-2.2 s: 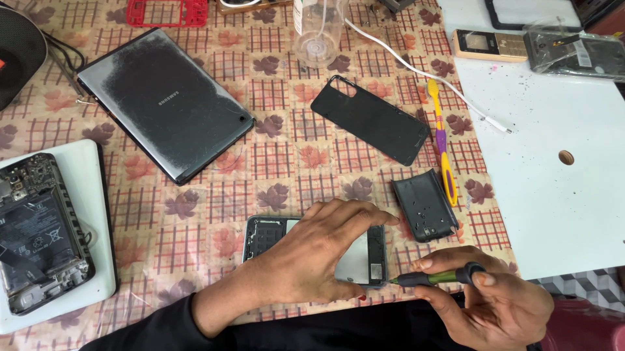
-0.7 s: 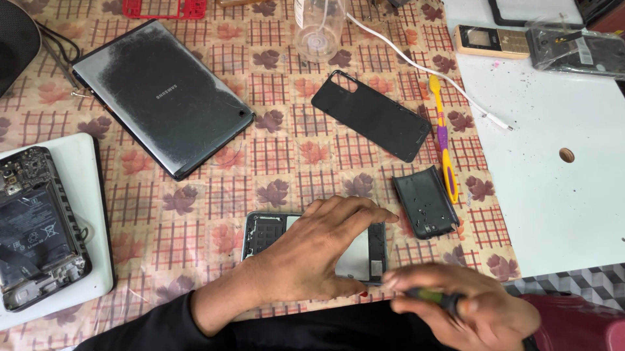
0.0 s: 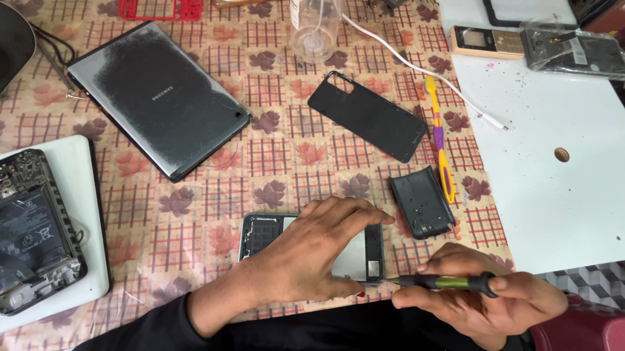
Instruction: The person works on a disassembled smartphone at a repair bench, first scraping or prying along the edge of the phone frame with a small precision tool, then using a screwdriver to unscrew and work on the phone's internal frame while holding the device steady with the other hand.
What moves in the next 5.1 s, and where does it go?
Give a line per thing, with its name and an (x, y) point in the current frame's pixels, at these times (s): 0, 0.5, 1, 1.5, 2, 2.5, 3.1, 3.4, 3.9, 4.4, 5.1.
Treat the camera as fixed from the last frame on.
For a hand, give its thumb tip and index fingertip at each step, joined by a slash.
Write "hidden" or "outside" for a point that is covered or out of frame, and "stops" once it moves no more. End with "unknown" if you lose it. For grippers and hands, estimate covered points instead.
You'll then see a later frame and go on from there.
green and black precision screwdriver: (437, 282) (433, 294) (511, 251) (508, 209) (499, 212) (505, 212) (511, 220) (464, 235) (453, 238) stops
opened smartphone with silver battery: (311, 249) (313, 249) (312, 251) (323, 250) stops
left hand: (354, 298)/(387, 220) (354, 297)/(386, 216) (293, 296)/(308, 211) (300, 294)/(305, 214) (304, 294)/(305, 214) (305, 295)/(306, 215) (305, 296)/(308, 215) (303, 295)/(308, 215) (306, 297)/(311, 217) (352, 323)/(375, 242) (357, 320)/(372, 241)
right hand: (428, 305)/(464, 275) (472, 314)/(422, 287) (482, 249)/(562, 235) (477, 225)/(560, 208) (466, 225)/(546, 204) (470, 227)/(543, 210) (474, 226)/(560, 208) (432, 245)/(513, 219) (424, 247)/(497, 220) stops

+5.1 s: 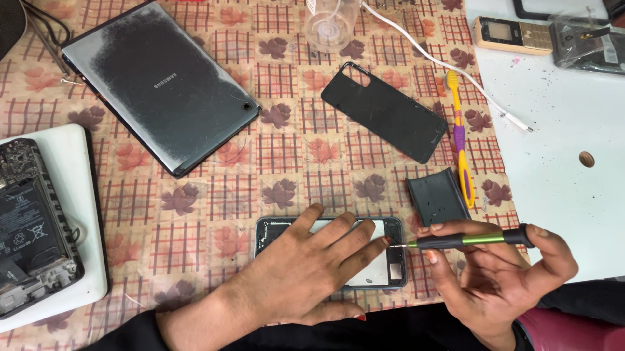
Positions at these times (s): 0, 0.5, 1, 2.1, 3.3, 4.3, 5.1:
green and black precision screwdriver: (467, 239) (463, 235) (471, 244) (455, 224) (437, 245) (430, 229) (439, 237)
left hand: (362, 321)/(380, 241) (361, 318)/(381, 243) (369, 308)/(377, 244) (374, 317)/(362, 244) (372, 310)/(367, 242) (366, 299)/(364, 240) (365, 293)/(365, 236)
right hand: (433, 247)/(514, 224) (432, 247)/(512, 218) (435, 251)/(518, 227) (429, 242)/(515, 194) (417, 257)/(480, 232) (415, 240)/(462, 216) (392, 232)/(490, 228)

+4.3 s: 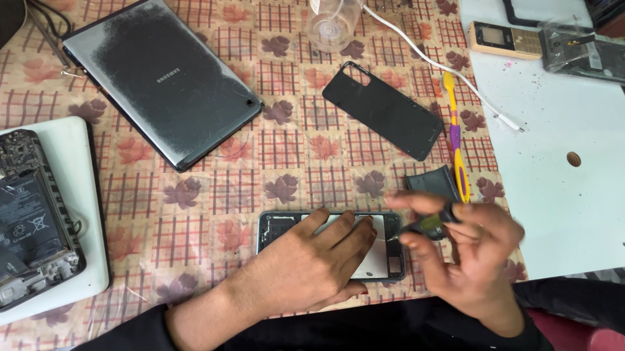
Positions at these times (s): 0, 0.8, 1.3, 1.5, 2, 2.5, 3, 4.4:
green and black precision screwdriver: (427, 225) (435, 233) (440, 227) (416, 236) (438, 228) (422, 229) (431, 234) (429, 245)
right hand: (411, 237)/(458, 212) (389, 229)/(484, 224) (434, 235)/(483, 233) (413, 235)/(460, 225) (408, 232)/(488, 221) (388, 232)/(452, 221) (391, 227)/(478, 224) (402, 236)/(456, 221)

